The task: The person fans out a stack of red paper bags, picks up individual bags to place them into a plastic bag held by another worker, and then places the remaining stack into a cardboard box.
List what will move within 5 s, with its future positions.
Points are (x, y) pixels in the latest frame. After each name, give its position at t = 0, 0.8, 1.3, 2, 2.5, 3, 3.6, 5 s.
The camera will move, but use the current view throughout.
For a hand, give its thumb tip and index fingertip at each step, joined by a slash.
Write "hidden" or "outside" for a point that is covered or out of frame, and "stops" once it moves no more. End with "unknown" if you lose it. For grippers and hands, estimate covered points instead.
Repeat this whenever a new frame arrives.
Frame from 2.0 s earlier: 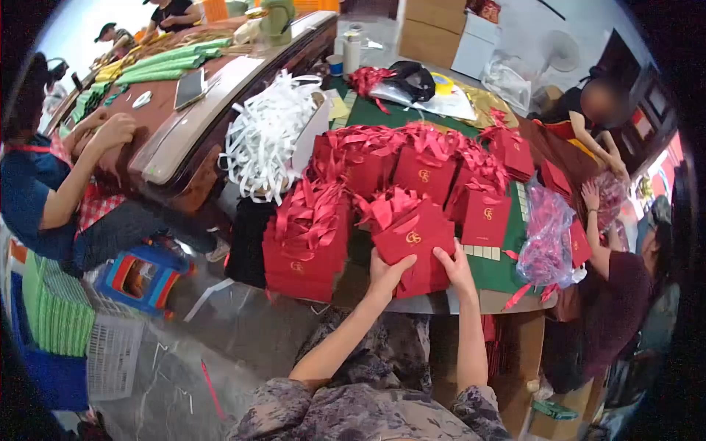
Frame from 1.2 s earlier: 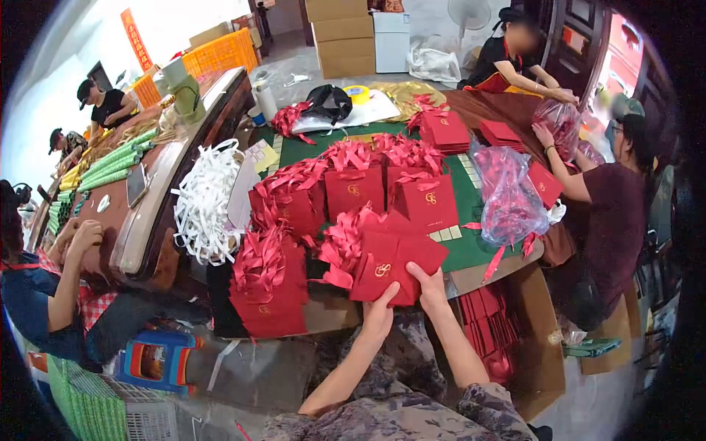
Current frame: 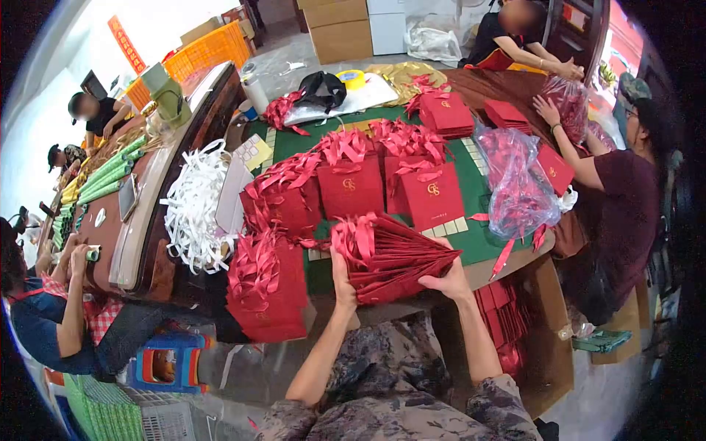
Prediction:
left hand: (332, 256)/(341, 238) (320, 233)/(314, 215) (373, 247)/(369, 251) (379, 266)/(376, 238) (387, 268)/(389, 251) (375, 253)/(374, 253) (390, 300)/(375, 271) (396, 312)/(366, 299)
right hand: (417, 283)/(426, 238) (419, 283)/(432, 244) (418, 283)/(430, 245) (418, 285)/(429, 244) (418, 286)/(428, 245) (419, 286)/(428, 244) (418, 288)/(433, 243) (425, 291)/(443, 253)

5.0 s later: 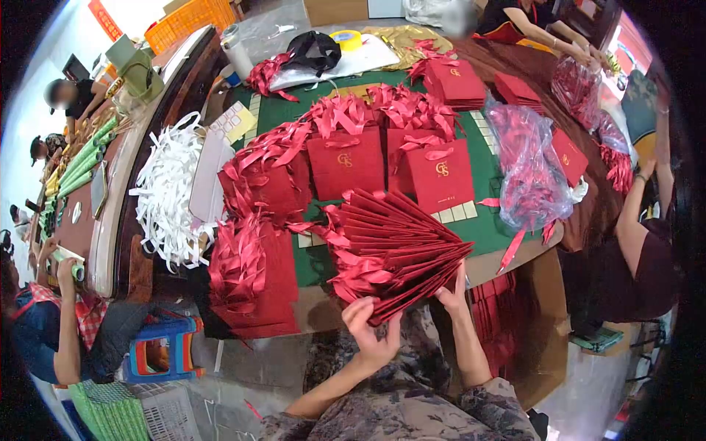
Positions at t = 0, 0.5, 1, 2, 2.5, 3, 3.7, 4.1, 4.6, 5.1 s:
left hand: (400, 315)/(367, 305) (393, 312)/(363, 299) (383, 298)/(364, 290) (387, 310)/(380, 300) (378, 322)/(381, 318) (385, 313)/(387, 304) (400, 297)/(383, 269) (377, 298)/(342, 255) (359, 206)/(371, 201) (351, 224)/(353, 209)
right hand: (432, 289)/(451, 244) (424, 295)/(451, 242) (415, 290)/(444, 241) (451, 260)/(449, 238) (449, 253)/(446, 238) (452, 254)/(450, 240) (439, 300)/(450, 253) (422, 302)/(450, 250) (410, 290)/(445, 243) (413, 296)/(447, 239)

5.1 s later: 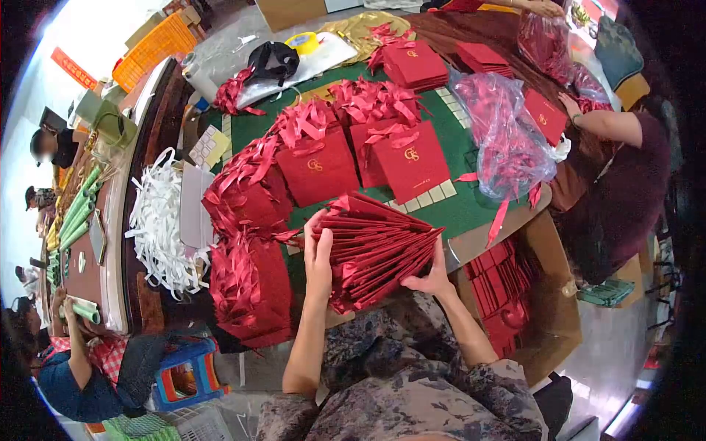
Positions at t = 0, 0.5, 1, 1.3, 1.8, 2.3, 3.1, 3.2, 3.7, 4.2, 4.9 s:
left hand: (325, 228)/(326, 213) (365, 270)/(370, 258) (360, 302)/(352, 288) (375, 302)/(367, 295) (378, 305)/(367, 294) (356, 272)/(357, 268) (350, 285)/(351, 278) (353, 283)/(353, 275) (357, 284)/(354, 273) (348, 279)/(346, 271) (352, 294)/(354, 284)
right hand: (399, 284)/(426, 224) (401, 286)/(428, 221) (402, 286)/(424, 227) (405, 287)/(425, 227) (406, 289)/(432, 222) (405, 288)/(430, 228) (406, 286)/(435, 234) (405, 288)/(439, 237) (411, 285)/(427, 246) (414, 288)/(429, 258) (416, 289)/(433, 268)

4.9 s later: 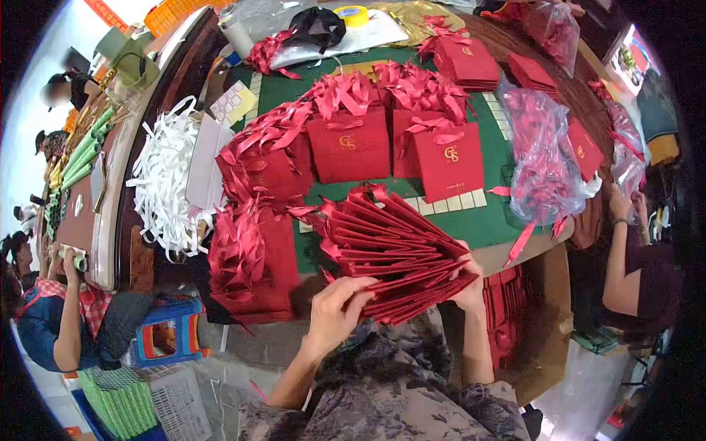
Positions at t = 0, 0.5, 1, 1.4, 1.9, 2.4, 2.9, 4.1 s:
left hand: (366, 291)/(370, 282) (357, 308)/(373, 294) (360, 312)/(373, 299) (381, 329)/(374, 283) (384, 316)/(382, 297) (347, 288)/(341, 277) (357, 266)/(356, 265) (360, 263)/(357, 252)
right hand: (432, 297)/(452, 279) (433, 288)/(443, 256) (444, 269)/(443, 248) (433, 294)/(448, 268) (429, 298)/(462, 259) (437, 305)/(457, 270) (433, 302)/(451, 273) (426, 303)/(443, 274)

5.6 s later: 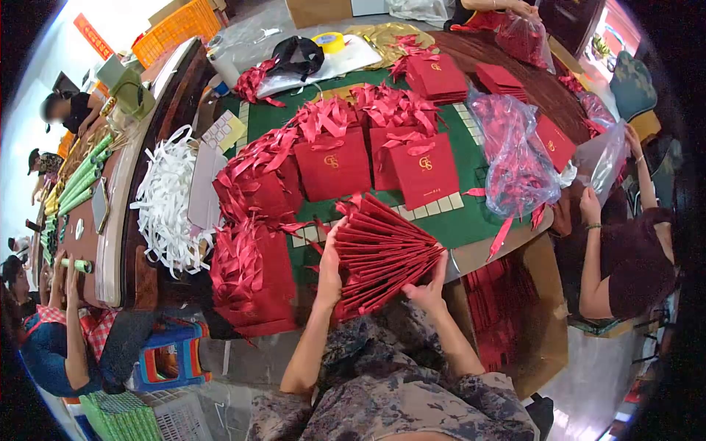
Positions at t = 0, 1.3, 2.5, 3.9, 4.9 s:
stack of red paper gift bags: (382, 256) (381, 251) (381, 260) (398, 239) (402, 239)
left hand: (327, 242)/(344, 220) (365, 264)/(350, 224) (334, 223)/(355, 212) (386, 256)/(362, 205) (385, 230)/(366, 194)
right hand: (400, 290)/(433, 238) (390, 300)/(422, 244) (383, 297)/(425, 245) (407, 260)/(434, 221) (426, 237)/(436, 206)

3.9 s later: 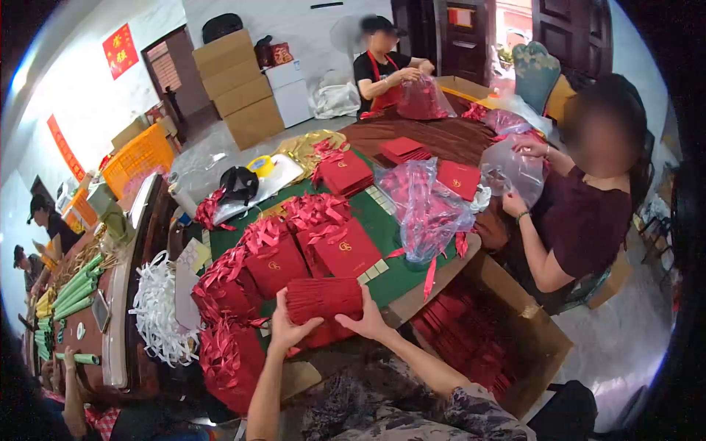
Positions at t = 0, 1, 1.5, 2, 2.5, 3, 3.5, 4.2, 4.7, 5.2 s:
stack of red paper gift bags: (324, 304) (332, 306) (332, 308) (331, 310) (331, 309) (327, 313) (331, 310) (330, 306) (325, 302) (338, 298)
left hand: (320, 319)/(292, 287) (318, 302)/(301, 282) (326, 301)/(327, 294) (323, 304)/(326, 291) (325, 303)/(327, 293) (319, 307)/(320, 296) (323, 306)/(323, 294) (329, 327)/(297, 290) (275, 301)/(277, 278) (290, 289)/(305, 270)
right hand: (335, 317)/(350, 284) (344, 296)/(351, 274) (359, 294)/(366, 292) (368, 196)/(363, 180) (371, 193)/(368, 179) (363, 212)/(364, 205) (360, 281)/(372, 261) (343, 317)/(349, 285) (344, 318)/(350, 284) (352, 316)/(361, 280)

